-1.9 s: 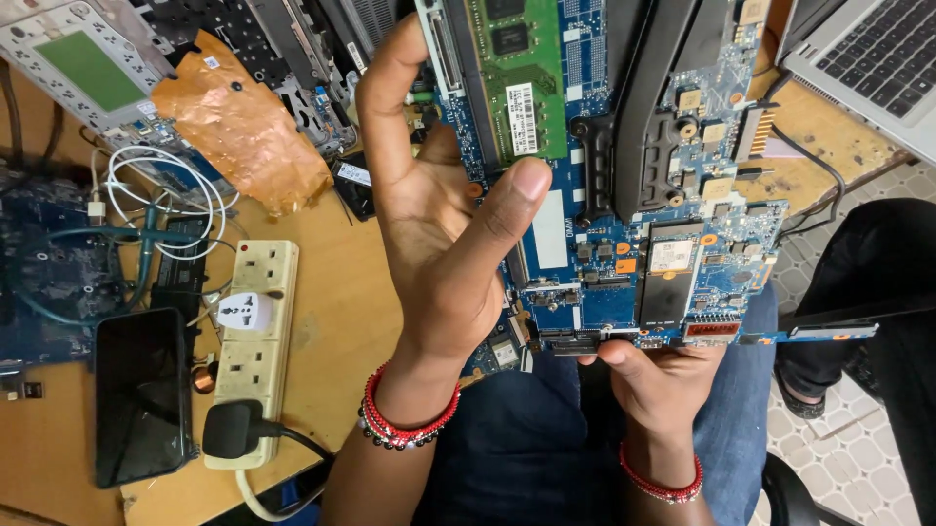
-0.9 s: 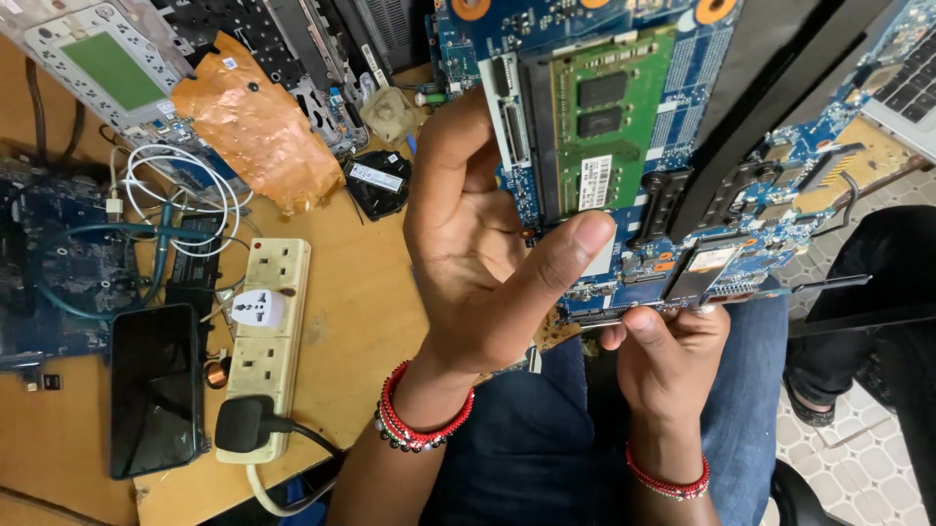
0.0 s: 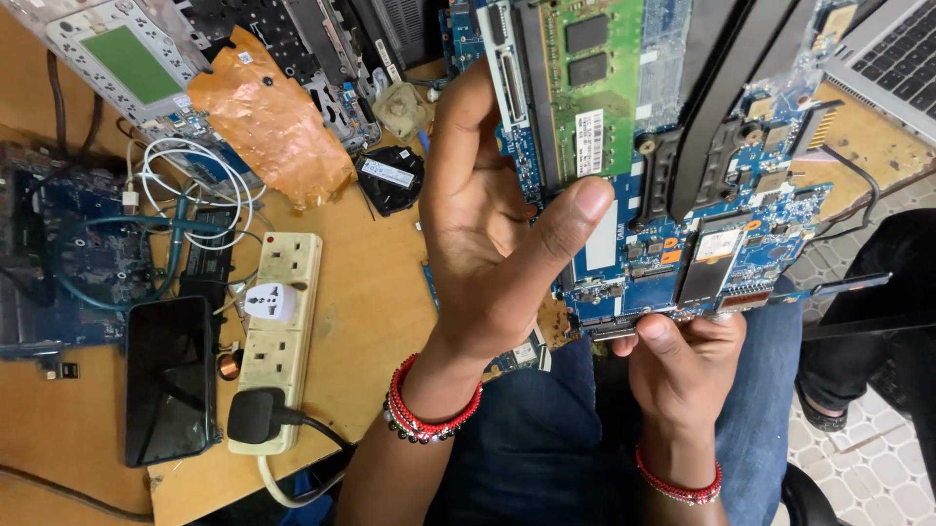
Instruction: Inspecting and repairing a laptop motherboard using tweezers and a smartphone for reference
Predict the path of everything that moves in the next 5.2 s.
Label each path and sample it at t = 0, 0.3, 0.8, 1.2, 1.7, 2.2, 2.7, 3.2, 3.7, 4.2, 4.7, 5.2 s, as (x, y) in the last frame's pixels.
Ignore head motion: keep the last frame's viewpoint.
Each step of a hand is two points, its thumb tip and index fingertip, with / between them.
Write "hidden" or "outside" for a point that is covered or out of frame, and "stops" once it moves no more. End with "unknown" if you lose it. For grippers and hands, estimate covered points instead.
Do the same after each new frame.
blue laptop motherboard with fan and green RAM: (665, 124) (656, 126) (676, 142) (687, 154) (666, 166) (549, 146) (544, 156) (571, 147) (611, 148) (598, 149) stops
metal tweezers: hidden hidden hidden (520, 242) (520, 242) (520, 242) (683, 264) (650, 302) (596, 365) (575, 361) (576, 356) (581, 353)
left hand: (591, 190)/(534, 55) (590, 187)/(523, 46) (590, 209)/(570, 95) (632, 233)/(640, 67) (584, 181)/(587, 41) (390, 130)/(387, 73) (440, 172)/(404, 118) (476, 244)/(453, 153) (514, 258)/(495, 178) (500, 274)/(470, 174) (504, 294)/(475, 185) (501, 279)/(477, 184)
right hand: (646, 319)/(648, 312) (649, 328)/(647, 297) (677, 312)/(675, 291) (711, 306)/(710, 336) (716, 320)/(657, 283) (582, 299)/(651, 321) (707, 250)/(707, 260) (849, 369)/(823, 333) (636, 406)/(648, 378) (614, 389)/(614, 373) (614, 385)/(616, 372) (625, 391)/(628, 375)

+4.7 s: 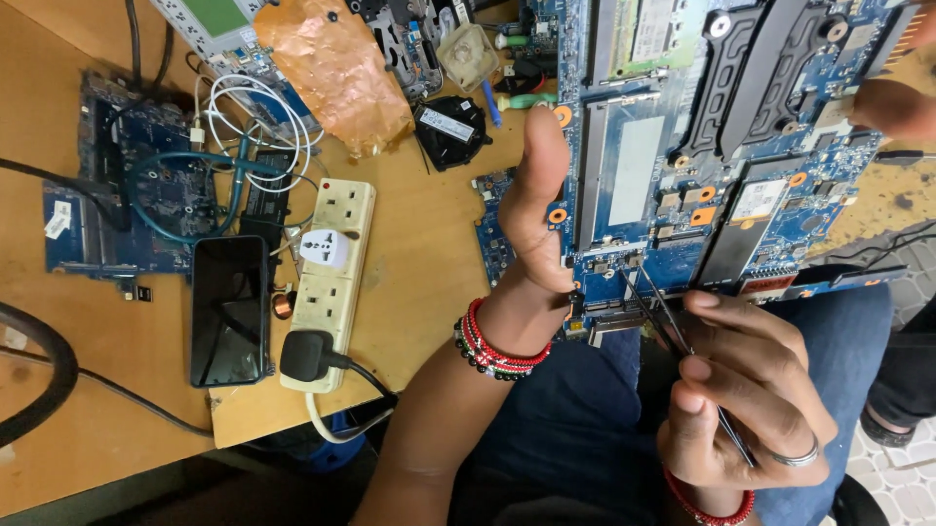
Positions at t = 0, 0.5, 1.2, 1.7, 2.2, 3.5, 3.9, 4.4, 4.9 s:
blue laptop motherboard with fan and green RAM: (705, 124) (708, 123) (725, 121) (732, 125) (723, 124) (728, 117) stops
metal tweezers: (695, 368) (701, 365) (727, 368) (730, 368) (733, 361) (737, 374) (731, 373) (717, 368) (710, 368)
left hand: (570, 274)/(553, 152) (568, 257)/(555, 151) (591, 260)/(563, 182) (593, 267)/(562, 195) (579, 280)/(552, 191) (599, 262)/(571, 171) (597, 242)/(572, 166) (594, 260)/(573, 168) (599, 264)/(579, 172)
right hand: (695, 389)/(695, 374) (706, 397)/(708, 378) (726, 382)/(731, 376) (730, 384)/(729, 373) (727, 379)/(731, 366) (751, 376)/(743, 374) (736, 374)/(727, 370) (728, 373)/(712, 371) (726, 375)/(711, 370)

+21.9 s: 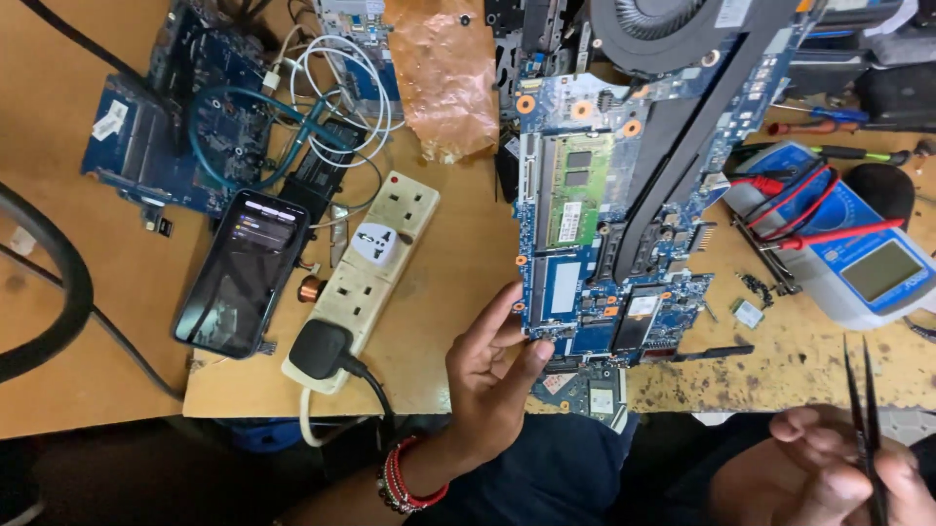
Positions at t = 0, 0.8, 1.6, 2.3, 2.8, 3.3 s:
blue laptop motherboard with fan and green RAM: (641, 190) (677, 200) (693, 200) (716, 213) (721, 224) (715, 217)
metal tweezers: (866, 435) (782, 396) (775, 391) (762, 385) (755, 410) (765, 418)
left hand: (544, 345)/(524, 283) (550, 355)/(545, 293) (551, 358)/(544, 298) (554, 362)/(551, 307) (552, 367)/(548, 313) (556, 375)/(544, 303)
right hand: (856, 483)/(888, 446) (779, 426)/(791, 385) (724, 386)/(762, 361) (712, 376)/(750, 358) (700, 380)/(736, 371) (715, 392)/(745, 383)

